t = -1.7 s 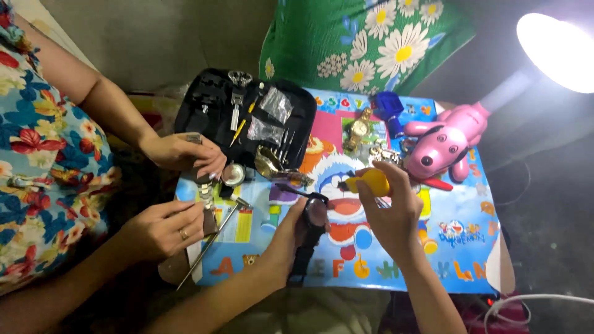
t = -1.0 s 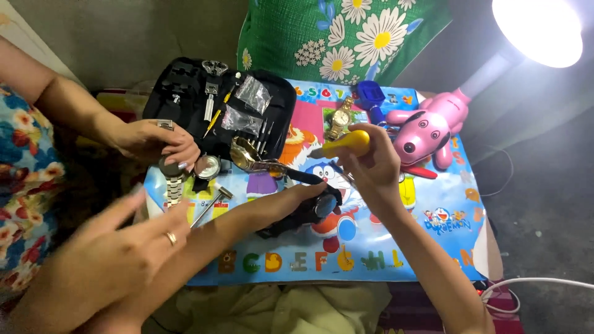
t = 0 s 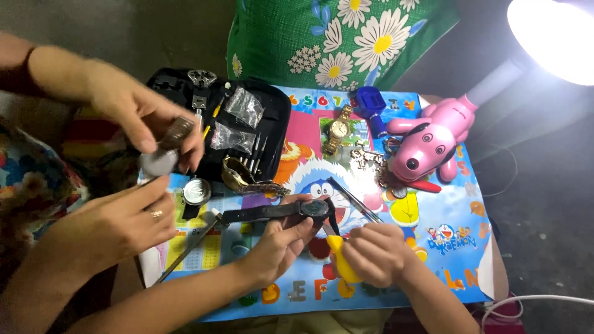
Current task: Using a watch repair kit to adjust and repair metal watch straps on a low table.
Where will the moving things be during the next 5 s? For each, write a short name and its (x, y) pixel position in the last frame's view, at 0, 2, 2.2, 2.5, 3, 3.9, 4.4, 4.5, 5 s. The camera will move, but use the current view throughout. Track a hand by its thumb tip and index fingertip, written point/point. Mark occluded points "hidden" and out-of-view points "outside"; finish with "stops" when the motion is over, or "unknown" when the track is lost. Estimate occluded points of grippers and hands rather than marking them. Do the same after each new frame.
black-strap wristwatch: (314, 209) (321, 228) (331, 227) (328, 223) (330, 223) (329, 227) stops
yellow-handled case knife: (342, 256) (337, 279) (344, 262) (346, 267) (340, 262) (338, 274) (336, 273) (336, 274) (334, 278)
left hand: (310, 225)/(310, 198) (269, 191)/(281, 178) (258, 200)/(269, 196) (271, 164)/(276, 164) (320, 238)/(330, 226) (319, 242)/(330, 228) (318, 244)/(326, 232) (318, 245)/(325, 229) (318, 242)/(329, 219)
right hand: (332, 249)/(340, 247) (346, 272)/(345, 278) (346, 265)/(347, 259) (342, 263)/(346, 259) (335, 261)/(341, 256) (336, 271)/(342, 267) (336, 273)/(341, 266) (335, 274)/(340, 267) (332, 282)/(339, 272)

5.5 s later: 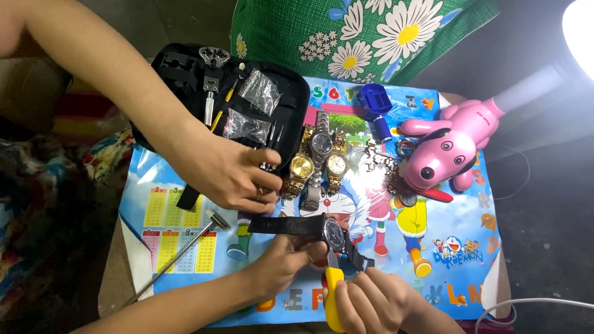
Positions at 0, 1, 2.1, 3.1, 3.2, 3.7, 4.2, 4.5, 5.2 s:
yellow-handled case knife: (334, 290) (334, 290) (330, 276) (328, 286) (330, 286) (328, 283) (340, 282) (339, 285) (337, 293)
left hand: (324, 248)/(335, 224) (319, 251)/(328, 239) (314, 245)/(323, 236) (315, 243)/(321, 233) (316, 244)/(322, 231) (314, 245)/(320, 232) (316, 248)/(324, 233) (317, 246)/(326, 236) (318, 248)/(331, 232)
right hand: (336, 288)/(337, 289) (334, 287)/(337, 291) (324, 267)/(335, 268) (321, 281)/(332, 279) (321, 281)/(333, 278) (322, 278)/(333, 276) (332, 275)/(342, 270) (330, 282)/(342, 275) (329, 288)/(340, 282)

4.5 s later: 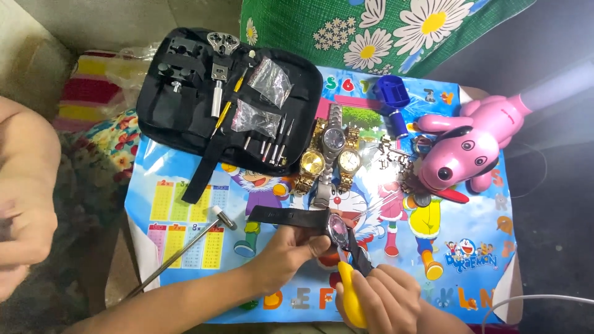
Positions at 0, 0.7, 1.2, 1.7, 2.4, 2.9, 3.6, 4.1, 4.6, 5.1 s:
yellow-handled case knife: (348, 285) (346, 293) (342, 292) (341, 292) (347, 282) (344, 285) (338, 278) (338, 278) (347, 261) (338, 278)
right hand: (339, 281)/(352, 275) (337, 287)/(350, 282) (336, 284)/(349, 283) (336, 282)/(347, 280) (340, 272)/(351, 268) (337, 278)/(348, 273) (335, 268)/(344, 269) (334, 267)/(344, 267) (341, 256)/(354, 249) (330, 274)/(342, 268)

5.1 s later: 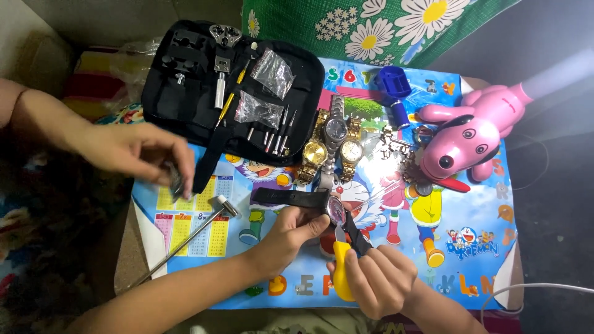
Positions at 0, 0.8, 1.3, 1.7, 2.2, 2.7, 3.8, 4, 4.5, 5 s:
black-strap wristwatch: (336, 211) (333, 208) (330, 207) (336, 207) (335, 211) (331, 198) (328, 202) (330, 201) (322, 198) (325, 198)
yellow-handled case knife: (342, 263) (337, 265) (339, 265) (343, 268) (344, 272) (327, 253) (337, 249) (339, 254) (336, 258) (337, 251)
left hand: (324, 222)/(332, 218) (323, 220)/(330, 219) (319, 219)/(330, 210) (323, 219)/(333, 216) (324, 221)/(335, 213) (320, 205)/(324, 212) (320, 213)/(331, 209) (321, 213)/(328, 207) (314, 204)/(329, 197) (312, 199)/(324, 205)
right hand: (333, 260)/(345, 254) (331, 260)/(343, 255) (332, 258)/(344, 253) (336, 258)/(346, 253) (340, 259)/(351, 259) (341, 239)/(340, 247) (332, 241)/(344, 237) (335, 244)/(346, 241) (330, 244)/(346, 241) (329, 246)/(345, 238)

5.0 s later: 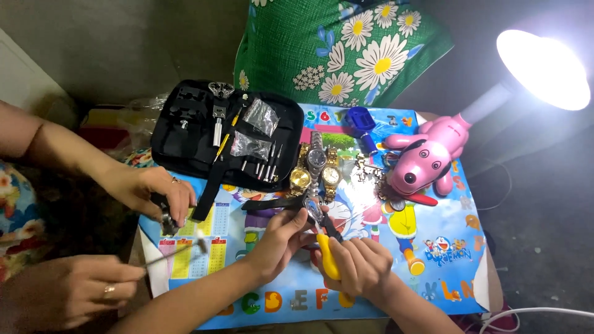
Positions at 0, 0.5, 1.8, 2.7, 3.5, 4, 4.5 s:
yellow-handled case knife: (327, 253) (320, 259) (323, 255) (331, 253) (337, 227) (330, 252) (325, 256)
left hand: (303, 211)/(313, 216) (305, 214)/(318, 212) (305, 218)/(319, 209) (308, 221)/(318, 219) (318, 237)/(322, 233) (310, 220)/(319, 221) (307, 219)/(319, 220)
right hand: (319, 249)/(332, 241) (318, 257)/(327, 243) (320, 252)/(332, 248) (330, 251)/(339, 242) (339, 225)/(345, 227) (326, 253)/(337, 244) (319, 250)/(331, 248)

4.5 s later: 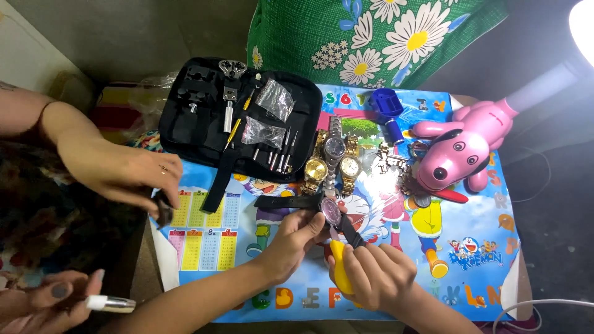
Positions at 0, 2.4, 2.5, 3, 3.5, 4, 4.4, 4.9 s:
black-strap wristwatch: (330, 211) (84, 104) stops
yellow-handled case knife: (340, 263) hidden hidden hidden (12, 274) (12, 274) (12, 274) hidden
red-handled tool: (450, 195) hidden hidden (438, 195) (432, 200) (382, 207) (398, 208) (439, 262)
gold watch with gold dial: (316, 169) (316, 169) (316, 169) (316, 169) (316, 169) (310, 173) (311, 192) (323, 244)
left hand: (320, 216)/(334, 216) (335, 246)/(335, 245) (333, 235)/(334, 232) (332, 207)/(348, 218) (158, 207)/(160, 175) (304, 188)/(305, 171) (301, 192)/(302, 183) (303, 259)/(318, 233)
right hand: (333, 250)/(346, 250) (445, 201)/(451, 196) (442, 204)/(448, 194) (445, 200)/(453, 195) (437, 210)/(438, 197) (371, 209)/(377, 205) (395, 209)/(395, 200) (424, 260)/(411, 256)

